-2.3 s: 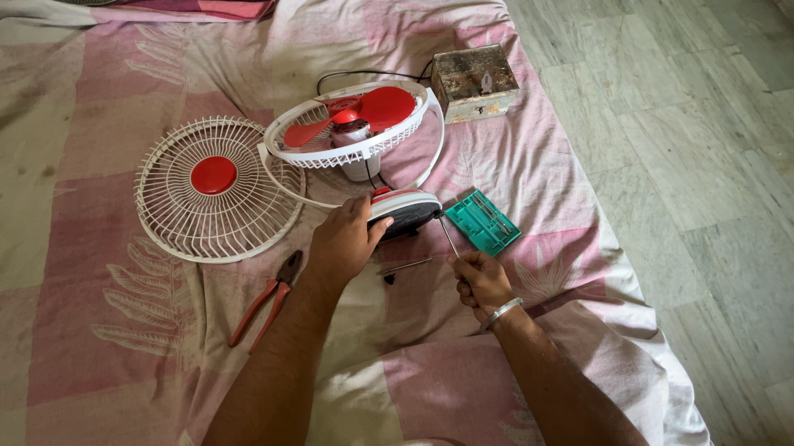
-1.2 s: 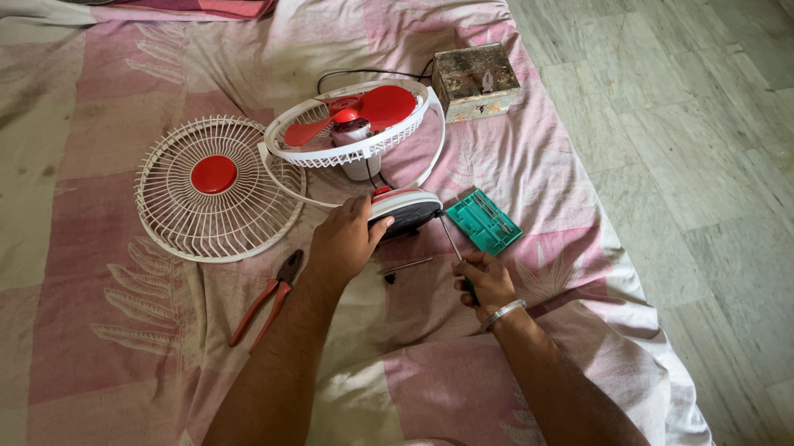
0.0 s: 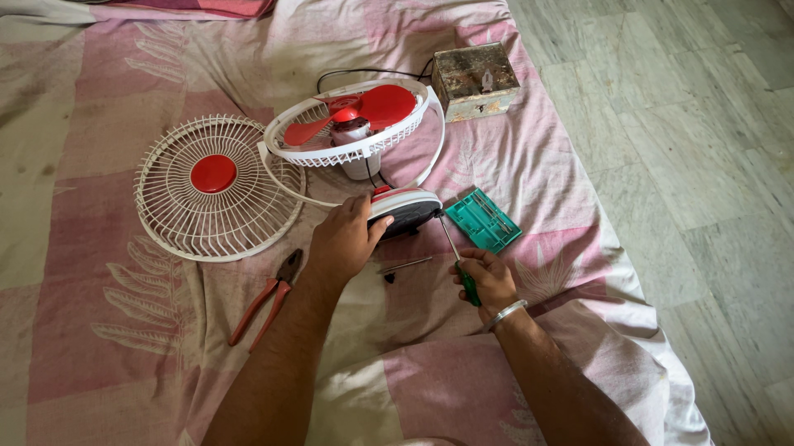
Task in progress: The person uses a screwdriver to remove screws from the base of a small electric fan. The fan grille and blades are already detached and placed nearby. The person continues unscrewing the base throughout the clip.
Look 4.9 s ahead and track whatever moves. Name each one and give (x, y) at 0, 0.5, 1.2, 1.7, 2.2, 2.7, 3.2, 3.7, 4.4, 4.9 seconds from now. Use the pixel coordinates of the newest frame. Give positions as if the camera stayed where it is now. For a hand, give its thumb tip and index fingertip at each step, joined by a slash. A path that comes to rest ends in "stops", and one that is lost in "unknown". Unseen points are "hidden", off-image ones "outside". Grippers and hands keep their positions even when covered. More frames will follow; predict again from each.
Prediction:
right hand: (464, 260)/(461, 254) (466, 259)/(459, 257) (458, 264)/(467, 257) (463, 261)/(453, 272) (468, 260)/(450, 274) (452, 260)/(456, 268) (454, 265)/(459, 274) (460, 264)/(450, 273) (454, 267)/(456, 274) (457, 262)/(448, 269)

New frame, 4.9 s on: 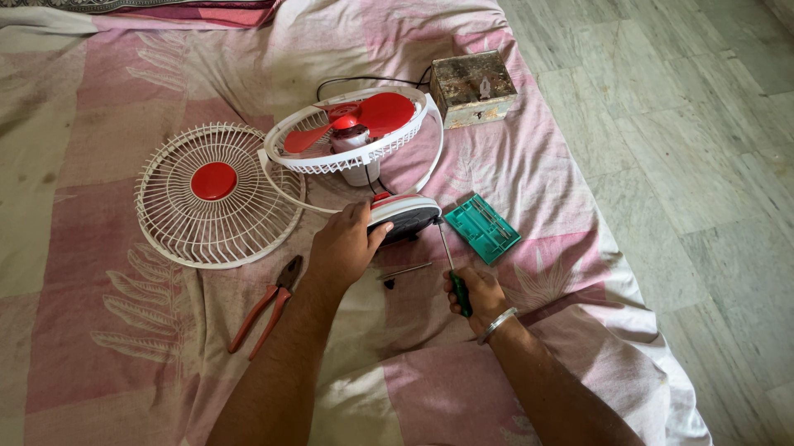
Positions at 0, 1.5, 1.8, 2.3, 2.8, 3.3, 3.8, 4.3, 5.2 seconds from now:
white and red table fan: (359, 161) (353, 154) (352, 153) (352, 154) (353, 155) (355, 152) (356, 152) (357, 152) (343, 126)
green-handled screwdriver: (453, 269) (448, 262) (447, 262) (448, 262) (450, 261) (438, 263) (443, 264) (444, 263) (438, 235)
black rubber foot: (437, 221) (429, 215) (429, 215) (428, 216) (429, 216) (430, 215) (432, 216) (432, 216) (421, 187)
left hand: (389, 226)/(368, 206) (379, 218)/(358, 190) (379, 219)/(357, 190) (379, 219)/(355, 190) (380, 219)/(357, 190) (379, 218)/(359, 190) (380, 219)/(358, 190) (380, 219)/(359, 190) (368, 190)/(349, 160)
right hand: (457, 268)/(448, 276) (450, 267)/(450, 270) (457, 260)/(441, 270) (450, 260)/(445, 264) (439, 265)/(449, 261) (437, 253)/(430, 258) (428, 245)/(433, 253) (438, 243)/(430, 245) (436, 215)/(420, 214)

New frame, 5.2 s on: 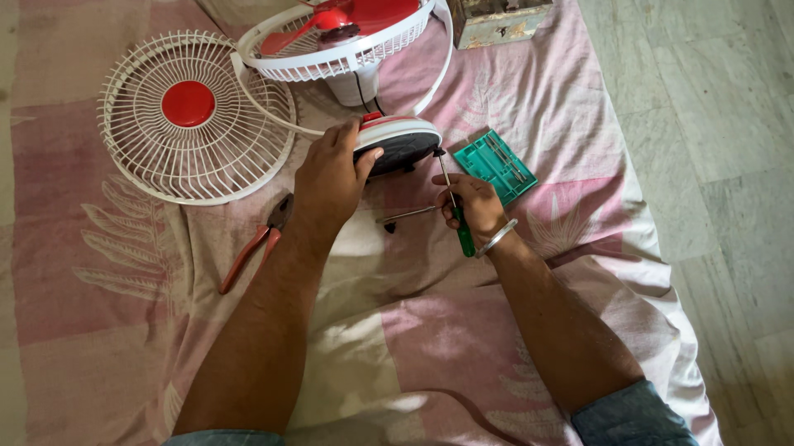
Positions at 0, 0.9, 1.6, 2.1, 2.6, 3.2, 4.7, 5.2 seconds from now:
white and red table fan: (350, 77) (365, 149) (362, 132) (365, 125) (365, 122) (366, 124) (357, 117) (355, 118)
green-handled screwdriver: (455, 206) (460, 270) (462, 258) (462, 254) (463, 251) (461, 246) (457, 248) (462, 257)
black rubber foot: (439, 152) (451, 223) (452, 211) (455, 205) (455, 203) (453, 202) (433, 202) (420, 248)
left hand: (378, 155)/(356, 119) (390, 223)/(370, 193) (391, 210)/(366, 177) (393, 205)/(369, 172) (392, 201)/(369, 169) (391, 199)/(372, 164) (401, 215)/(389, 161) (400, 216)/(387, 160)
right hand: (454, 184)/(436, 182) (461, 246)/(442, 243) (451, 237)/(448, 235) (456, 237)/(445, 222) (455, 232)/(446, 216) (454, 227)/(444, 213) (454, 241)/(443, 240) (465, 259)/(452, 252)

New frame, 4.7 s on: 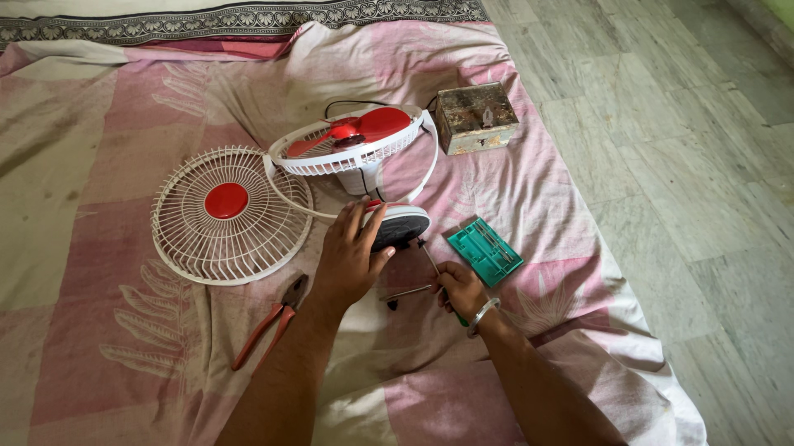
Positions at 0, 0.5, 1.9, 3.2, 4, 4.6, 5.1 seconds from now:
green-handled screwdriver: (443, 284) (449, 293) (420, 289) (432, 287) (432, 287) (432, 287) (436, 292)
long metal screwdriver bit: (407, 292) (407, 292) (407, 292) (411, 294) (409, 271) (475, 251) (467, 264)
teal screwdriver bit case: (484, 251) (484, 251) (484, 251) (484, 251) (484, 251) (498, 235) (498, 234)
black rubber foot: (421, 243) (410, 284) (406, 289) stops
right hand: (441, 278)/(431, 278) (451, 295)/(440, 289) (420, 297)/(415, 283) (428, 298)/(424, 277) (428, 282)/(425, 275) (479, 258)/(482, 255) (437, 302)/(449, 296)

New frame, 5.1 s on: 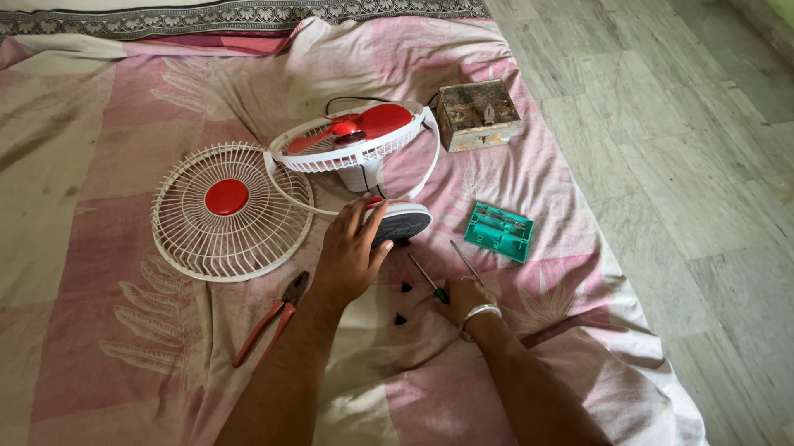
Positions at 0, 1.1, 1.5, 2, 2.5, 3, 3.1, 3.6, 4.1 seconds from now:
green-handled screwdriver: (437, 289) (421, 284) stops
right hand: (437, 299)/(449, 293) (419, 296)/(428, 299) (419, 296)/(426, 297) (417, 296)/(425, 301) (418, 295)/(427, 296) (417, 294)/(428, 293) (416, 294)/(430, 291) (420, 299)/(432, 299) (419, 295)/(420, 299)

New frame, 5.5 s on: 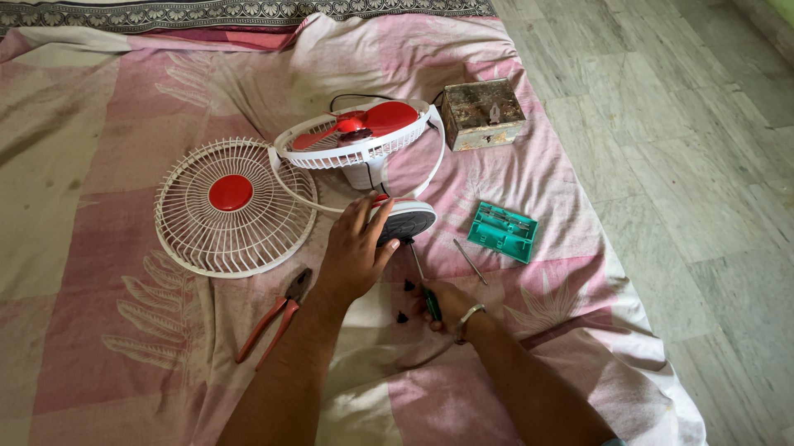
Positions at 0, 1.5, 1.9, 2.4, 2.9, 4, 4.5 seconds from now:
right hand: (423, 283)/(414, 294) (424, 282)/(423, 278) (429, 281)/(426, 268) (430, 275)/(425, 279) stops

